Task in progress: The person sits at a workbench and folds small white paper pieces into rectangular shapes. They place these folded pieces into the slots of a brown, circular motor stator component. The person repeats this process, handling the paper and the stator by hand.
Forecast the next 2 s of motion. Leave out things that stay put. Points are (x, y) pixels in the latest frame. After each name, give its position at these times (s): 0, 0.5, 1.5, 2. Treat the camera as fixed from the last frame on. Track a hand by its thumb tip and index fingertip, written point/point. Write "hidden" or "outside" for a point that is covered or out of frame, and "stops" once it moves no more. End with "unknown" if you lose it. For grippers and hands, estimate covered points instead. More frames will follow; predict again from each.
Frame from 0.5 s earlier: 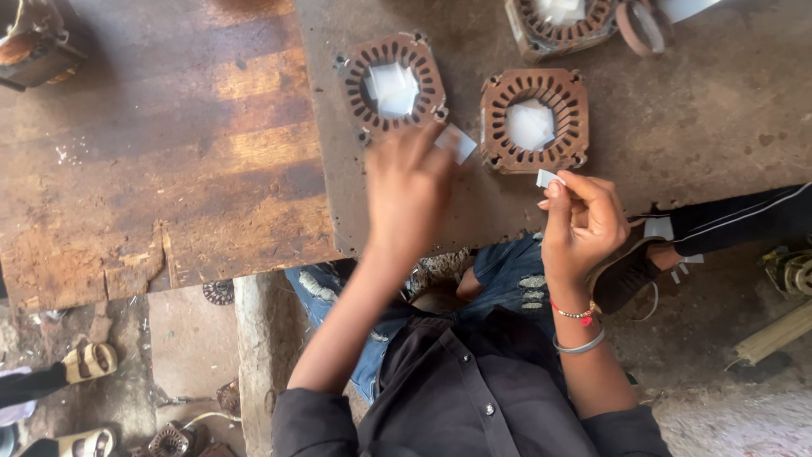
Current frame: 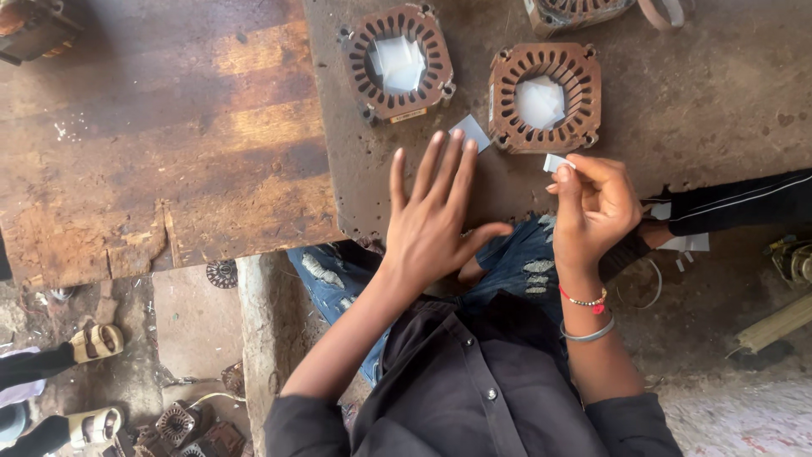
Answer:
flat white paper square: (471, 133) (465, 197) (498, 240) (495, 238)
left hand: (506, 232)/(465, 150) (458, 246)/(466, 198) (485, 241)/(485, 222) (477, 239)/(479, 222)
right hand: (563, 153)/(570, 146) (568, 164)/(580, 162) (513, 235)/(512, 222) (508, 231)/(510, 211)

